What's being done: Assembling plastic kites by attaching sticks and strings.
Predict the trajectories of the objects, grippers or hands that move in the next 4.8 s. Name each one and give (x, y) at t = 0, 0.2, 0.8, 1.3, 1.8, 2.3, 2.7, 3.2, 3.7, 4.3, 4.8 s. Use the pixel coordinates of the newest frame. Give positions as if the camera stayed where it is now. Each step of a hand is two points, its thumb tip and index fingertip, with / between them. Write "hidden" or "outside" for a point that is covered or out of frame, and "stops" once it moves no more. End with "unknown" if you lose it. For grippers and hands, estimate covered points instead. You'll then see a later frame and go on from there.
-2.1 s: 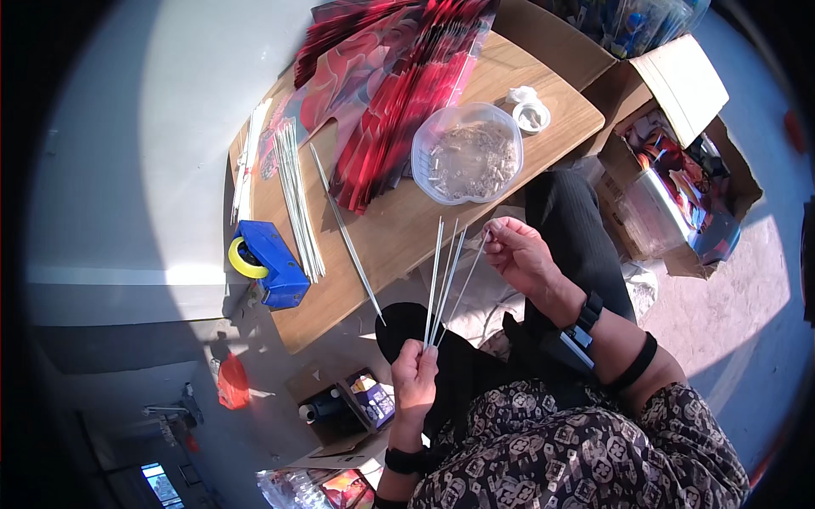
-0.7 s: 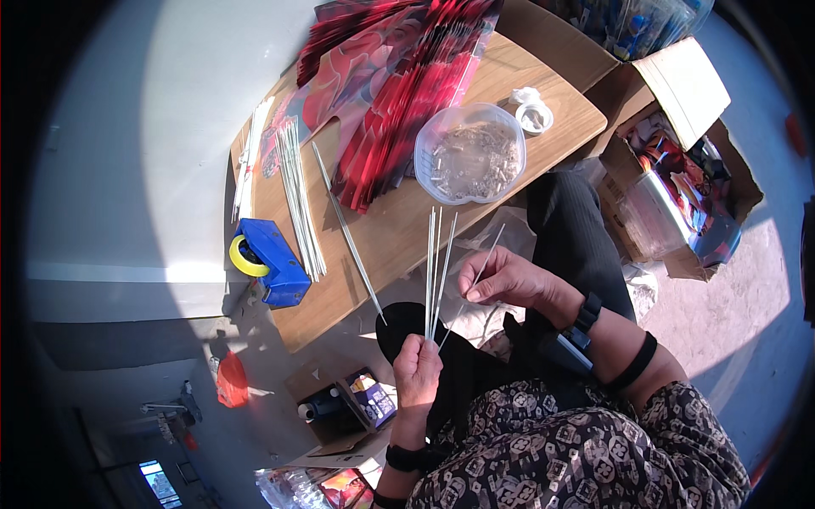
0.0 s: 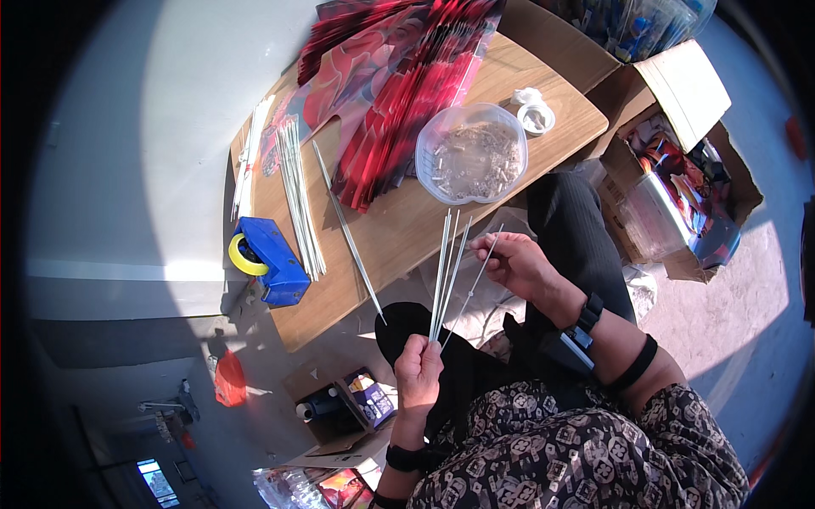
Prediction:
handheld bunch of thin white sticks: (447, 282) (449, 283) (448, 282) (455, 285) (457, 284) (458, 285) (451, 278) (453, 278) (460, 281) (467, 283) (467, 283)
right hand: (484, 240)/(479, 249) (481, 239)/(473, 246) (480, 244)/(481, 250) (498, 225)/(492, 228) (498, 223)/(498, 228) (500, 227)/(497, 233) (474, 282)/(467, 280) (494, 241)/(491, 241) (491, 227)/(482, 229) stops

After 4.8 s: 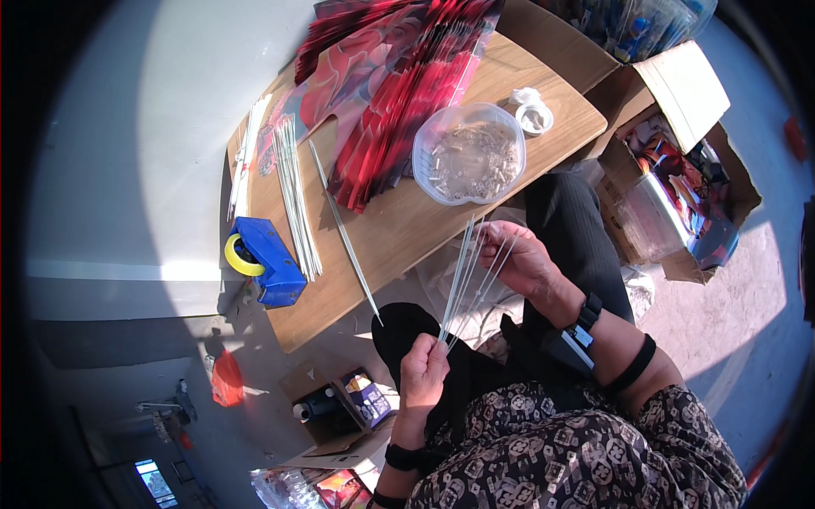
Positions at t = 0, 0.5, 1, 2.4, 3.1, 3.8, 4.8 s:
handheld bunch of thin white sticks: (465, 284) (456, 277) (448, 274) (435, 269) (425, 261) (454, 271) (455, 286)
left hand: (443, 341)/(443, 355) (442, 338)/(443, 352) (429, 334)/(432, 348) (422, 337)/(424, 349) (414, 330)/(420, 345) (430, 337)/(430, 346) (432, 350)/(430, 353)
right hand: (492, 228)/(481, 231) (469, 257)/(460, 260) (466, 280)/(454, 281) (455, 126)/(461, 129) (459, 162)/(449, 175) (460, 259)/(455, 263) (497, 233)/(470, 244)

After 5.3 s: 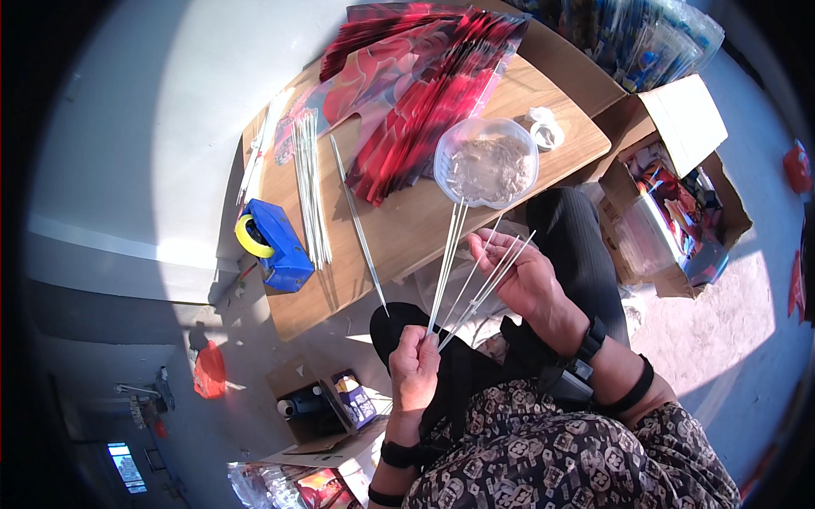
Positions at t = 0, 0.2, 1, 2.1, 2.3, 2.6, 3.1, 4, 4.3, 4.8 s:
handheld bunch of thin white sticks: (458, 276) (460, 276) (472, 282) (473, 283) (472, 283) (479, 285) (473, 283) (482, 285) (482, 286) (475, 285)
right hand: (499, 239)/(483, 233) (505, 232)/(489, 231) (525, 214)/(515, 218) (489, 251)/(481, 255) (501, 242)/(491, 246) (487, 243)/(486, 248) (497, 235)/(483, 235) (522, 218)/(508, 221) (515, 222)/(501, 226) (484, 260)/(469, 262)

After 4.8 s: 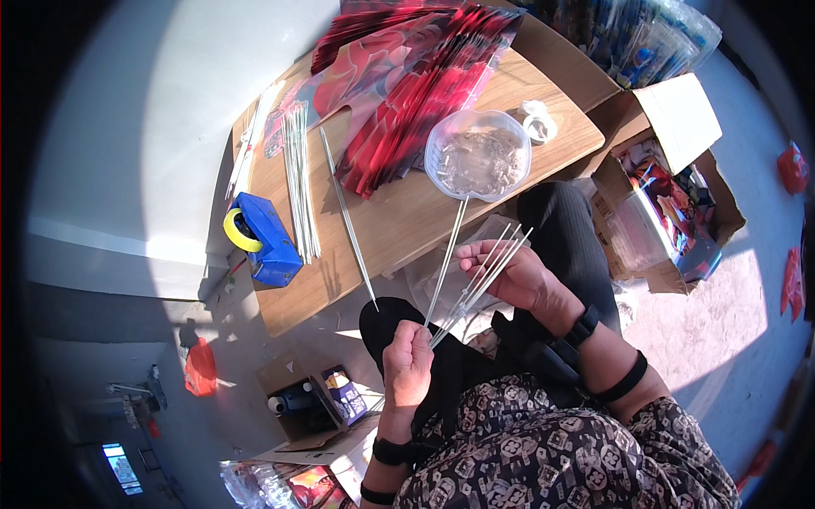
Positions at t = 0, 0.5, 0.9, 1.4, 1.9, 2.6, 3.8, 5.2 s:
handheld bunch of thin white sticks: (466, 280) (476, 286) (482, 289) (473, 284) (479, 286) (480, 288) (472, 288) (478, 293)
right hand: (475, 254)/(460, 256) (501, 220)/(484, 223) (498, 224)/(488, 228) (512, 216)/(498, 212) (520, 211)/(512, 218) (517, 211)/(507, 218) (472, 272)/(461, 274) (508, 228)/(503, 232)

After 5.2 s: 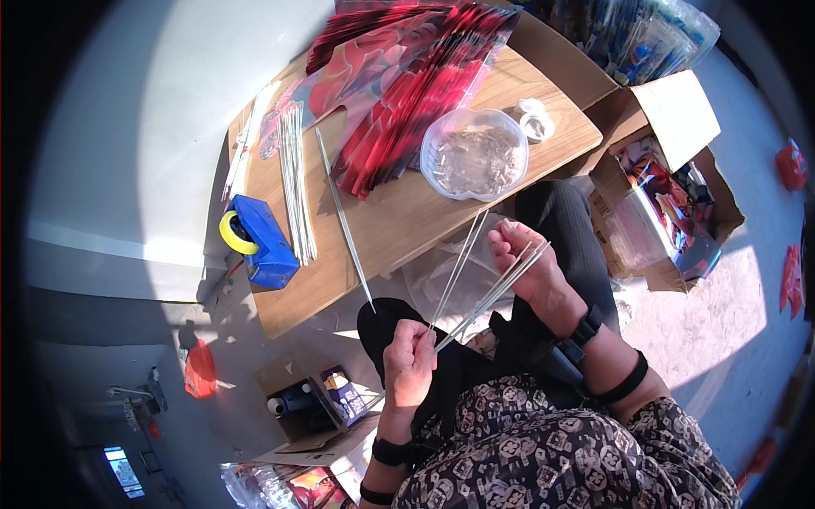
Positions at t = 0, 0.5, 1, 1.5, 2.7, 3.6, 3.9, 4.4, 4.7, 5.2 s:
handheld bunch of thin white sticks: (475, 289) (477, 284) (474, 282) (476, 282) (469, 282) (477, 285) (482, 287) (486, 290) (485, 290) (447, 248)
right hand: (505, 224)/(500, 228) (494, 222)/(492, 228) (499, 219)/(490, 223) (514, 210)/(498, 209) (481, 249)/(469, 252) (498, 227)/(489, 232) (508, 215)/(493, 215) (511, 212)/(498, 214) (507, 216)/(493, 217) (452, 296)/(439, 293)

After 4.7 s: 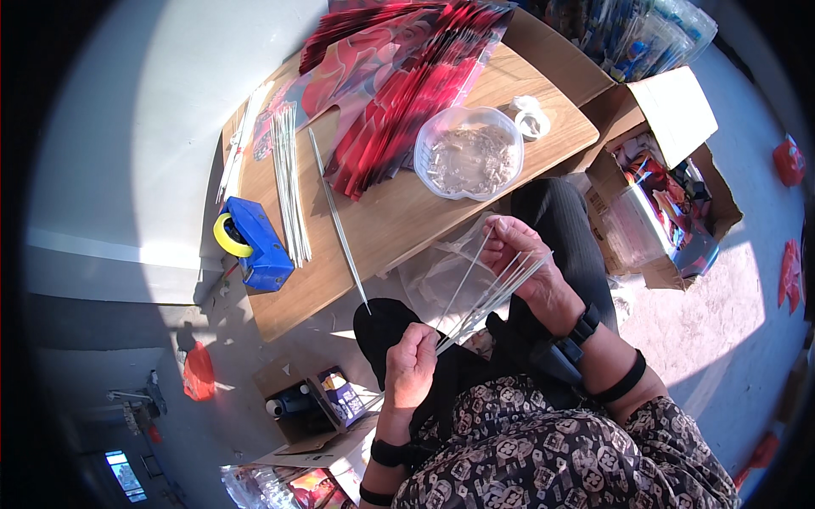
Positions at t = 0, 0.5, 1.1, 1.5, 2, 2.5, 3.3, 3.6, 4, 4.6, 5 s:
handheld bunch of thin white sticks: (481, 295) (442, 253) (281, 195) (268, 174) (278, 176) hidden hidden hidden hidden hidden hidden
left hand: (433, 336)/(434, 338) (423, 323)/(432, 338) (280, 185)/(284, 190) (276, 175)/(276, 183) (284, 174)/(278, 179) (359, 276)/(338, 285) (347, 272)/(321, 262) (343, 263)/(321, 254) (336, 262)/(317, 253) (329, 260)/(316, 252) (329, 260)/(318, 250)
right hand: (502, 220)/(489, 221) (447, 302)/(434, 299) (460, 271)/(452, 273) (449, 272)/(442, 274) (446, 269)/(440, 272) (461, 262)/(456, 265) (462, 272)/(459, 277) (403, 279)/(407, 280) (343, 245)/(326, 237) (339, 246)/(327, 241) (344, 241)/(331, 237)

